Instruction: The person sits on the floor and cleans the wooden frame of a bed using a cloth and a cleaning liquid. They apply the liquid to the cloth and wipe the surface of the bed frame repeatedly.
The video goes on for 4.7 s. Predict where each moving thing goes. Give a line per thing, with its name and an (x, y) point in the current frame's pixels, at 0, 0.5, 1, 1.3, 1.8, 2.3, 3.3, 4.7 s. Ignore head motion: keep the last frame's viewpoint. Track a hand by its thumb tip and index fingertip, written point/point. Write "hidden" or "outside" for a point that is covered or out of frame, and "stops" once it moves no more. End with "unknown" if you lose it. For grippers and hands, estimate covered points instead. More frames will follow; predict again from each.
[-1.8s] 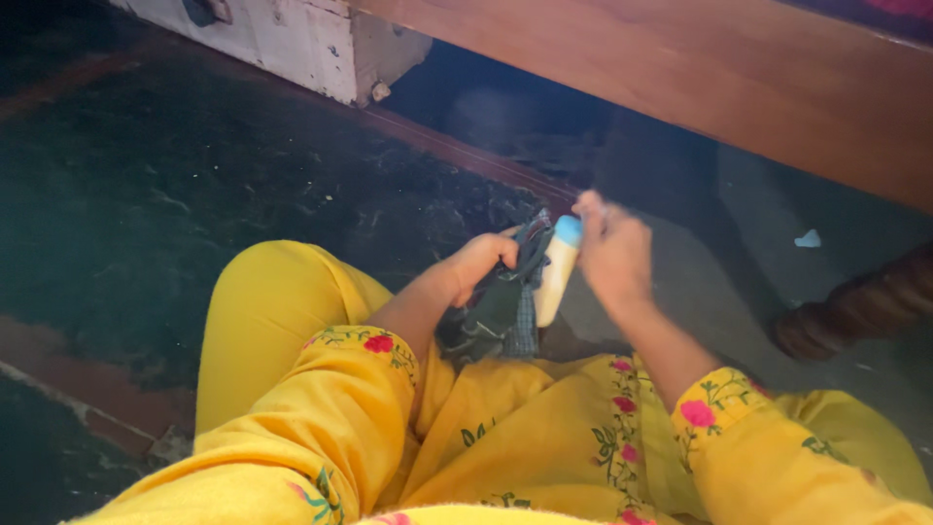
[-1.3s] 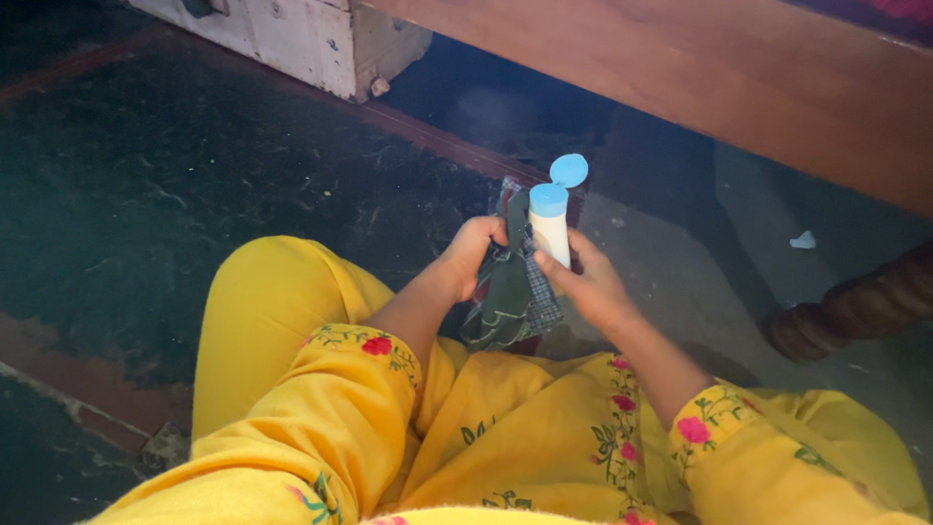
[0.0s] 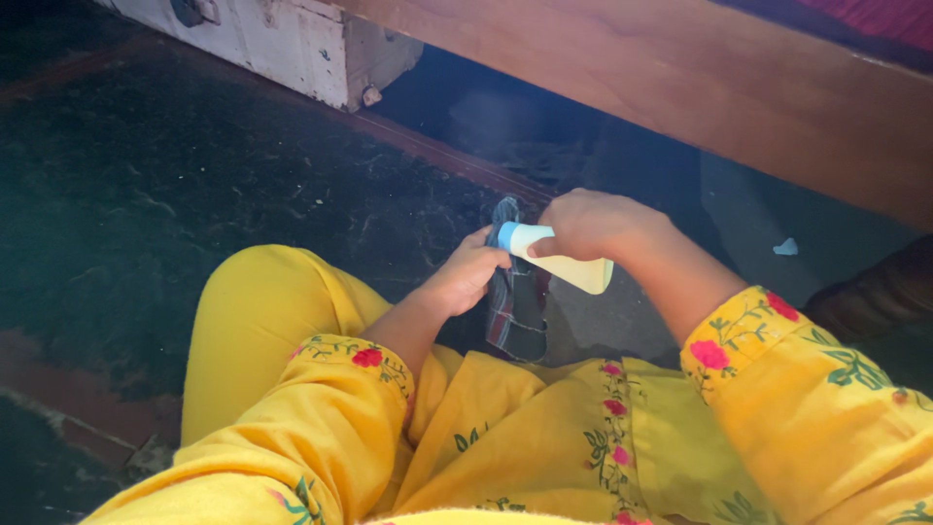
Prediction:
dark plaid cloth: (516, 292) (516, 293) (515, 285) (523, 289) (523, 282) (522, 275) (689, 199) outside
white bottle with blue flip cap: (558, 257) (553, 251) (558, 273) (566, 268) (566, 280) (569, 284) (597, 316) (597, 316)
left hand: (509, 262)/(520, 234) (506, 262)/(517, 237) (509, 248)/(521, 221) (517, 255)/(530, 228) (515, 253)/(528, 227) (512, 257)/(523, 234) (688, 193)/(698, 139) (741, 77)/outside
right hand: (532, 253)/(553, 245) (526, 255)/(550, 235) (548, 282)/(555, 240) (563, 286)/(554, 225) (553, 286)/(552, 230) (557, 277)/(574, 237) (693, 208)/(742, 174) (867, 157)/outside

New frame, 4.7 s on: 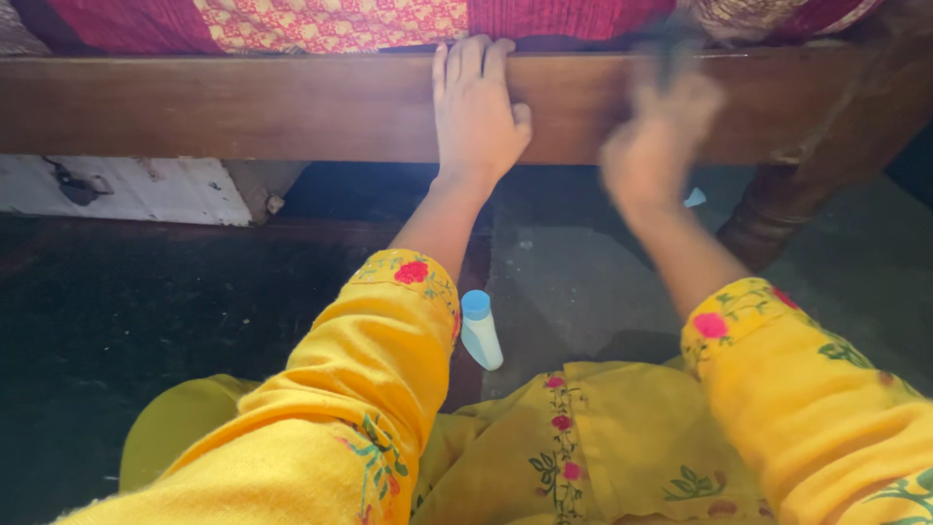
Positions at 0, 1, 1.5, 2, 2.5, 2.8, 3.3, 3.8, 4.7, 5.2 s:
dark plaid cloth: (668, 51) (802, 136) (796, 210) (761, 215) (761, 194) (802, 133) (798, 133) (752, 139) (754, 126) (501, 119)
left hand: (515, 106)/(505, 44) (508, 117)/(502, 43) (506, 115)/(500, 44) (503, 117)/(497, 46) (503, 117)/(497, 45) (504, 115)/(499, 43) (499, 116)/(496, 46) (500, 118)/(494, 45) (500, 122)/(489, 45) (487, 192)/(478, 122)
right hand: (638, 130)/(654, 51) (738, 192)/(811, 116) (756, 244)/(844, 193) (737, 250)/(807, 191) (724, 240)/(792, 170) (734, 195)/(812, 115) (719, 187)/(801, 111) (757, 169)/(828, 106) (733, 171)/(807, 104) (500, 139)/(516, 98)

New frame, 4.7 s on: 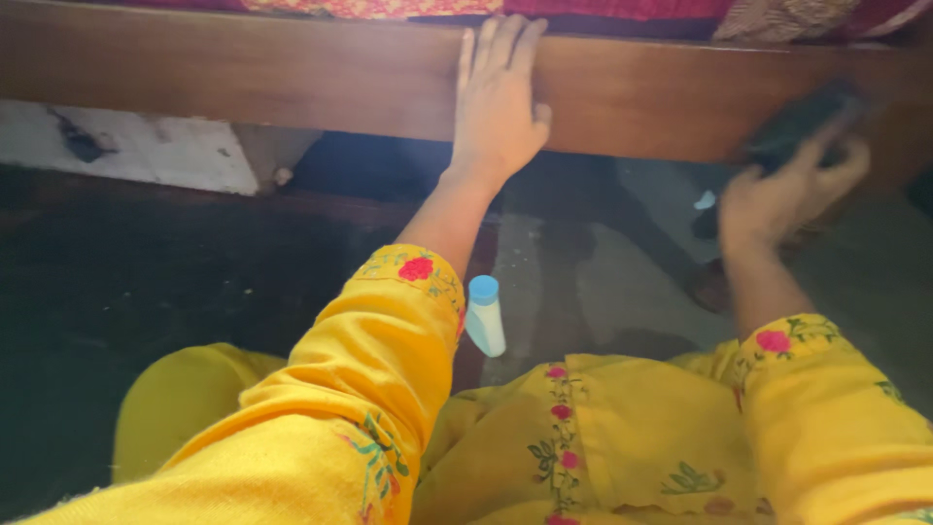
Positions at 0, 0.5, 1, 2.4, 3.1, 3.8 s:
dark plaid cloth: (795, 131) (535, 103) (515, 66) (480, 72) (645, 77) (599, 81)
left hand: (533, 106)/(532, 22) (514, 178)/(513, 104) (397, 131)/(333, 30) (369, 100)/(343, 6) (403, 105)/(367, 15) (499, 104)/(490, 24)
right hand: (767, 176)/(855, 112) (531, 123)/(553, 81) (533, 94)/(504, 20) (503, 84)/(464, 22) (678, 103)/(657, 59) (601, 87)/(587, 42)

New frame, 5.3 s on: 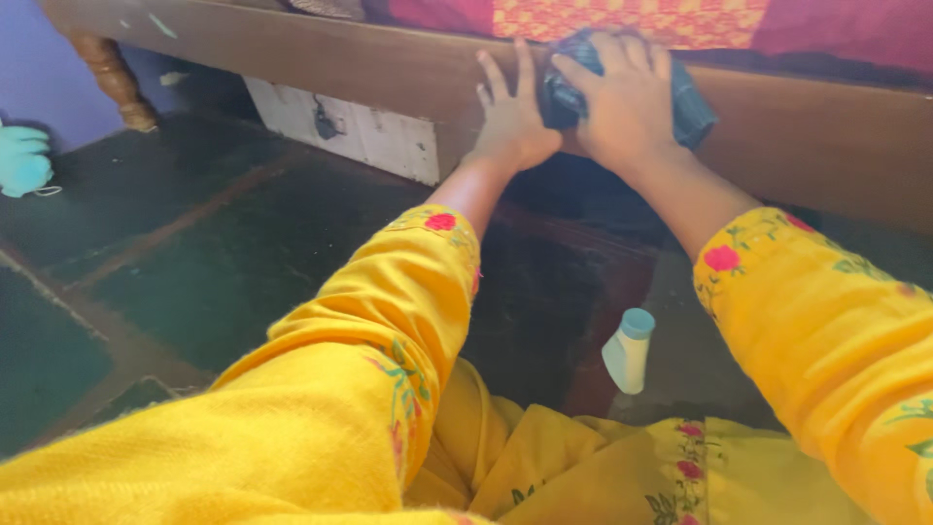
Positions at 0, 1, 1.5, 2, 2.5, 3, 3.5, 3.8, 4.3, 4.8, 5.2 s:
dark plaid cloth: (612, 88) (601, 119) (578, 131) (640, 81) (660, 114) (680, 185) (566, 115) (545, 166) (528, 72) (483, 67) (543, 91)
left hand: (557, 132)/(516, 38) (539, 149)/(522, 70) (494, 162)/(469, 99) (548, 97)/(546, 22) (542, 111)/(556, 40) (560, 133)/(554, 38) (543, 131)/(526, 90) (534, 142)/(528, 137) (576, 98)/(553, 25) (496, 92)/(516, 33) (593, 121)/(570, 58)
right hand: (582, 110)/(562, 66) (544, 148)/(529, 114) (539, 161)/(514, 140) (567, 85)/(554, 50) (624, 125)/(606, 74) (642, 214)/(605, 168) (586, 140)/(583, 72) (548, 133)/(533, 142) (639, 108)/(641, 65) stops

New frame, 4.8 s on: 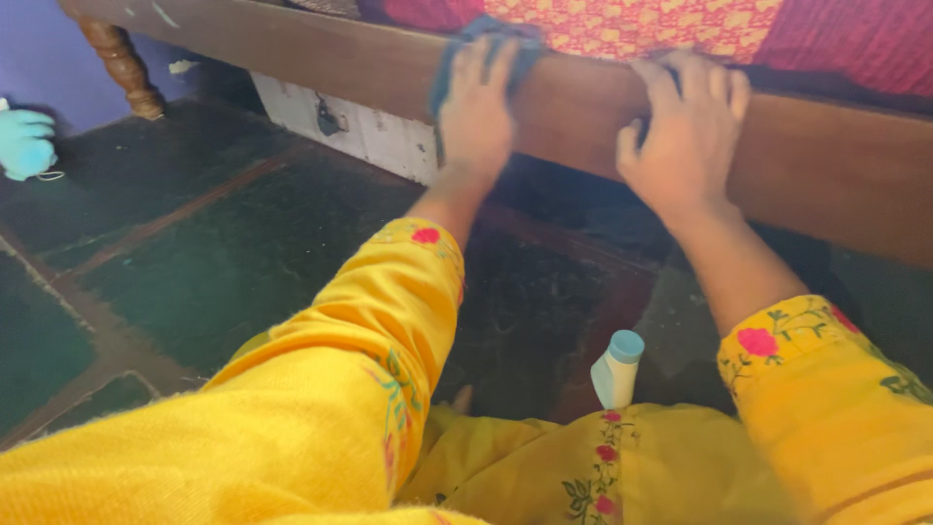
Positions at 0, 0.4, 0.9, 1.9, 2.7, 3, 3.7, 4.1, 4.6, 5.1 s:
dark plaid cloth: (478, 73) (540, 99) (471, 119) (572, 95) (553, 128) (493, 69) (555, 84) (530, 121) (553, 119) (589, 158)
left hand: (492, 99)/(513, 38) (592, 131)/(569, 66) (471, 110)/(434, 93) (602, 137)/(614, 73) (582, 145)/(533, 106) (519, 79)/(492, 15) (573, 124)/(598, 39) (543, 171)/(556, 96) (563, 168)/(615, 105) (619, 211)/(665, 150)
right hand: (642, 130)/(642, 75) (641, 129)/(646, 73) (642, 126)/(651, 69) (634, 126)/(646, 68) (644, 125)/(648, 64) (651, 126)/(653, 64) (652, 126)/(651, 64) (656, 126)/(653, 66) (663, 112)/(660, 58) (654, 103)/(647, 80)

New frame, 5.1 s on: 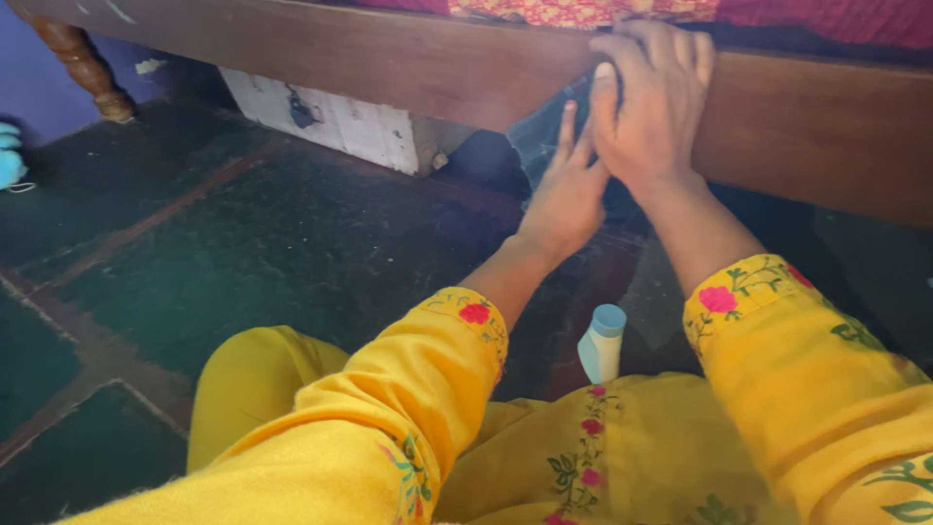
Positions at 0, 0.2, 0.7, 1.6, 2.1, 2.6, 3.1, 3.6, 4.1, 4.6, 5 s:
dark plaid cloth: (554, 139) (514, 105) (512, 148) (539, 72) (433, 62) (499, 107) (512, 104) (567, 97) (634, 79) (623, 90) (713, 59)
left hand: (588, 192)/(629, 127) (534, 171)/(542, 85) (505, 142)/(496, 130) (558, 136)/(581, 43) (456, 90)/(415, 22) (535, 124)/(479, 79) (544, 81)/(501, 75) (529, 63)/(549, 106) (606, 125)/(591, 46) (574, 97)/(593, 105) (561, 72)/(562, 27)
right hand: (611, 78)/(603, 55) (605, 72)/(606, 55) (616, 83)/(608, 31) (622, 91)/(624, 34) (621, 91)/(613, 43) (619, 92)/(610, 51) (592, 101)/(610, 38) (608, 166)/(578, 106) (655, 117)/(631, 59) (641, 116)/(654, 30) (700, 80)/(702, 16)

